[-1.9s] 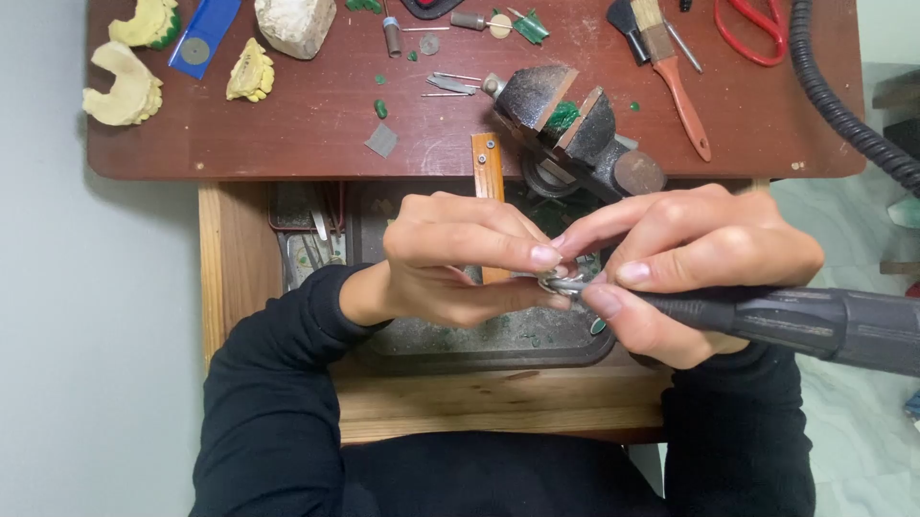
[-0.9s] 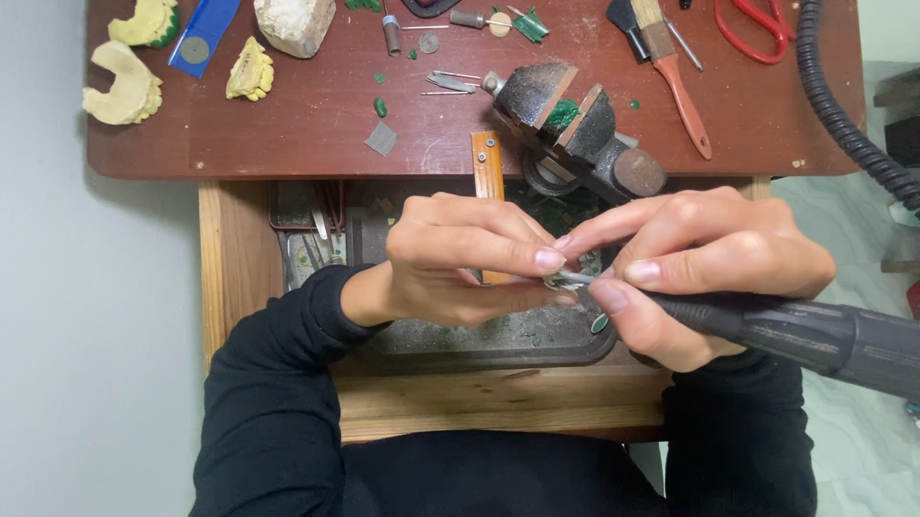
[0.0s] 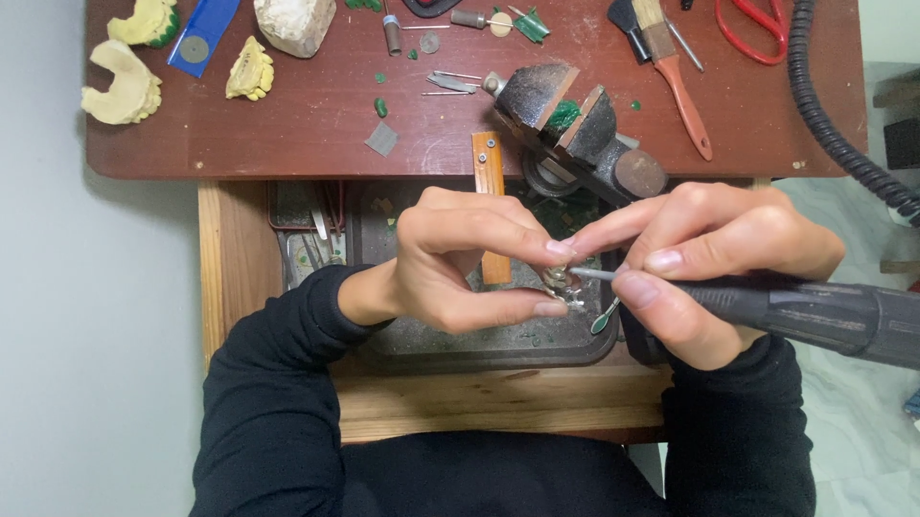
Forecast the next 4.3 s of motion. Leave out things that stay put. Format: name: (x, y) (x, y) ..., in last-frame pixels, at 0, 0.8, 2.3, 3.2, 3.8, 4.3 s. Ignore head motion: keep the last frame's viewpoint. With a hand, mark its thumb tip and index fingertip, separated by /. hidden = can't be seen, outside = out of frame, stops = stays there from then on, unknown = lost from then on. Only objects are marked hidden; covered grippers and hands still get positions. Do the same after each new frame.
black rotary tool with coiled cord: (788, 312) (782, 333) (782, 315) (782, 326) (779, 307) (795, 299)
right hand: (627, 277)/(671, 272) (616, 266)/(658, 268) (613, 260)/(651, 261) (606, 255)/(648, 261) (600, 263)/(641, 256) (626, 259)/(672, 256)

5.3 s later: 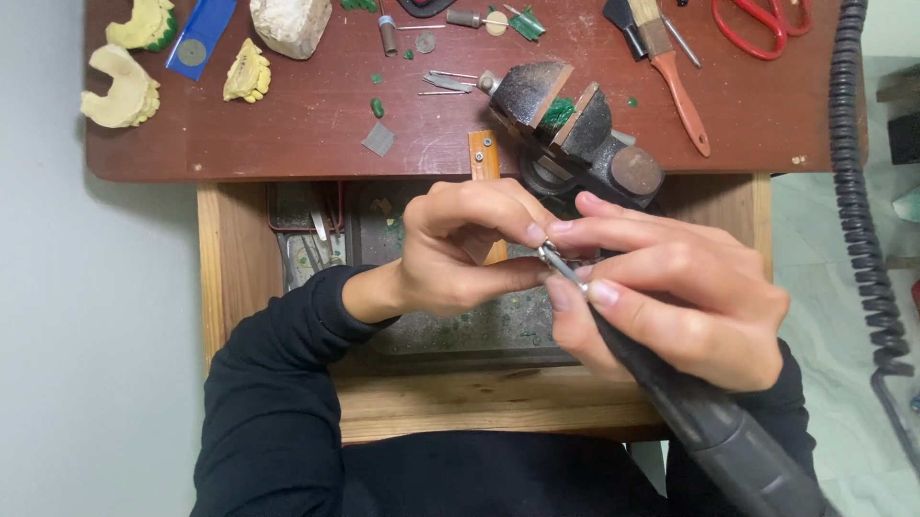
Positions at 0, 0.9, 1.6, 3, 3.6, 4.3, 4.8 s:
silver dental grill: (555, 257) (559, 273) (560, 273) (560, 274) (562, 283) (561, 279) (558, 276)
black rotary tool with coiled cord: (696, 412) (656, 436) (658, 434) (669, 436) (687, 451) (671, 441) (688, 431)
left hand: (551, 274)/(536, 239) (549, 286)/(532, 256) (551, 286)/(535, 252) (552, 288)/(535, 258) (550, 293)/(533, 267) (541, 287)/(532, 265) (541, 280)/(532, 261)
right hand: (544, 285)/(590, 291) (546, 300)/(580, 319) (545, 301)/(580, 317) (550, 312)/(584, 321) (562, 332)/(597, 336) (544, 318)/(581, 328) (544, 316)/(586, 320)

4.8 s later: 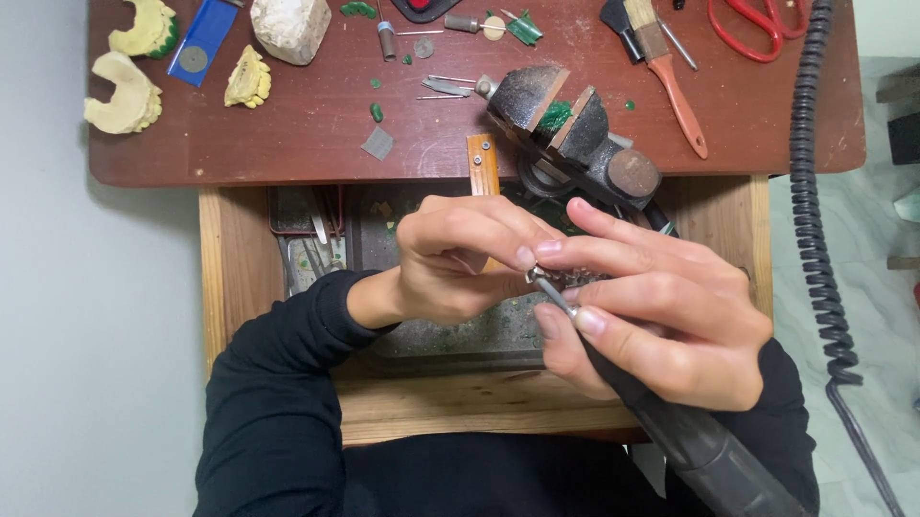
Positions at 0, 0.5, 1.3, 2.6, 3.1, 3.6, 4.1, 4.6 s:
silver dental grill: (555, 277) (548, 216) (551, 238) stops
black rotary tool with coiled cord: (683, 431) (775, 411) (763, 326) (747, 301) (747, 303) (758, 304) (746, 300) (748, 294)
left hand: (538, 282)/(529, 263) (532, 257)/(500, 215) (543, 291)/(524, 264) (548, 283)/(528, 258) (550, 283)/(532, 258) (546, 288)/(530, 260) (546, 284)/(529, 257) (548, 281)/(532, 253)
right hand: (540, 317)/(582, 320) (609, 318)/(667, 313) (583, 288)/(626, 274) (570, 275)/(612, 266) (570, 270)/(611, 268) (578, 270)/(627, 264) (569, 265)/(613, 268) (570, 264)/(610, 261)

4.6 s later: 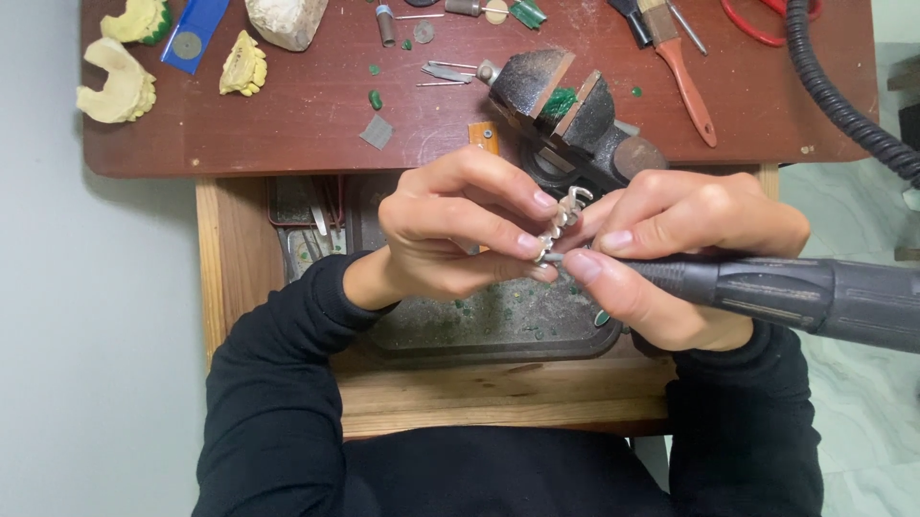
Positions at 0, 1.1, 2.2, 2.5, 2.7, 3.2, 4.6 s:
silver dental grill: (558, 224) (558, 228) (554, 220) (549, 219) (543, 229) (527, 236) (503, 303)
black rotary tool with coiled cord: (760, 287) (779, 291) (755, 287) (756, 286) (757, 304) (767, 352) (685, 452)
left hand: (552, 273)/(535, 245) (549, 282)/(532, 250) (550, 269)/(534, 245) (551, 268)/(530, 247) (542, 253)/(517, 250) (543, 261)/(491, 237) (500, 350)/(489, 310)
right hand: (574, 256)/(616, 253) (595, 255)/(642, 248) (569, 250)/(619, 256) (570, 256)/(618, 254) (574, 258)/(620, 260) (578, 274)/(628, 278) (542, 322)/(584, 338)

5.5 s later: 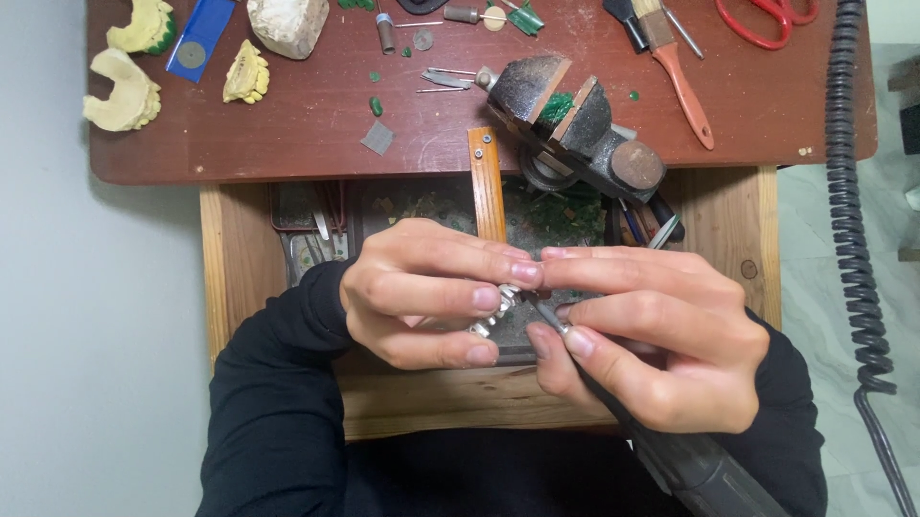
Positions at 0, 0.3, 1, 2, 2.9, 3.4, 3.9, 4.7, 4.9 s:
silver dental grill: (500, 306) (498, 306) (496, 308) (504, 315) (503, 320) (501, 322) stops
black rotary tool with coiled cord: (677, 452) (677, 456) (676, 458) (697, 452) (682, 462) (674, 468) (676, 468) (697, 468) (688, 468)
left hand: (501, 340)/(485, 348) (496, 334)/(483, 350) (489, 342)/(481, 350) (495, 351)/(486, 364) (499, 357)/(486, 369) (496, 353)/(482, 370) (496, 359)/(482, 372) (503, 367)/(490, 376) (504, 359)/(487, 373)
right hand: (538, 329)/(580, 342) (538, 332)/(579, 347) (539, 338)/(576, 348) (549, 350)/(584, 350) (541, 344)/(583, 357) (541, 349)/(583, 366) (541, 349)/(582, 366) (553, 357)/(593, 367) (546, 355)/(591, 366)

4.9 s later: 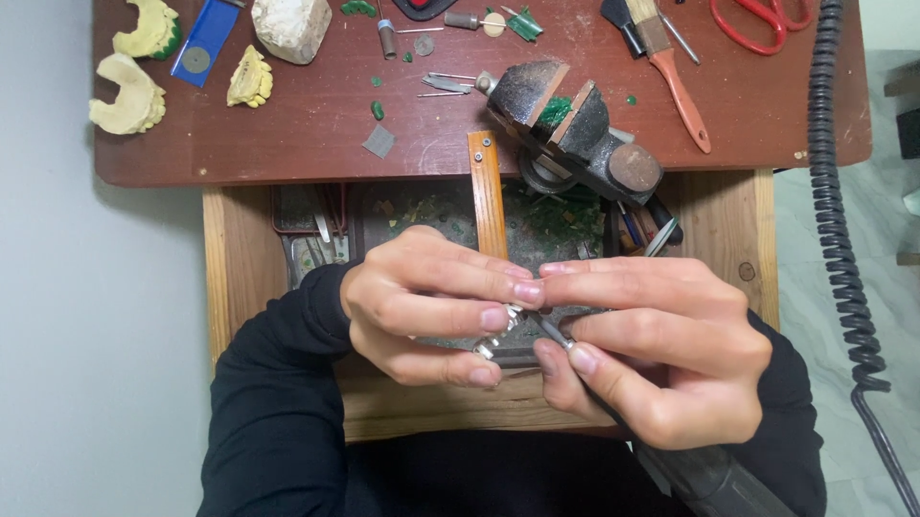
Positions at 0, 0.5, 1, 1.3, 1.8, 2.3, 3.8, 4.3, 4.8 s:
silver dental grill: (505, 326) (504, 333) (505, 332) (505, 328) (501, 326) (502, 327) (500, 327) (499, 330) (513, 304)
black rotary tool with coiled cord: (684, 462) (714, 465) (695, 462) (680, 462) (677, 463) (678, 465) (683, 465) (695, 460) (744, 436)
left hand: (503, 358)/(486, 371) (501, 373)/(488, 372) (504, 373)/(492, 374) (501, 371)/(489, 367) (497, 370)/(486, 349) (496, 368)/(488, 368) (500, 363)/(488, 368) (502, 359)/(490, 362) (449, 306)/(502, 326)
right hand: (545, 352)/(589, 363) (572, 361)/(597, 371) (554, 358)/(592, 366) (545, 355)/(585, 365) (545, 350)/(587, 368) (544, 350)/(591, 367) (543, 352)/(585, 365) (546, 354)/(592, 361) (567, 338)/(599, 342)

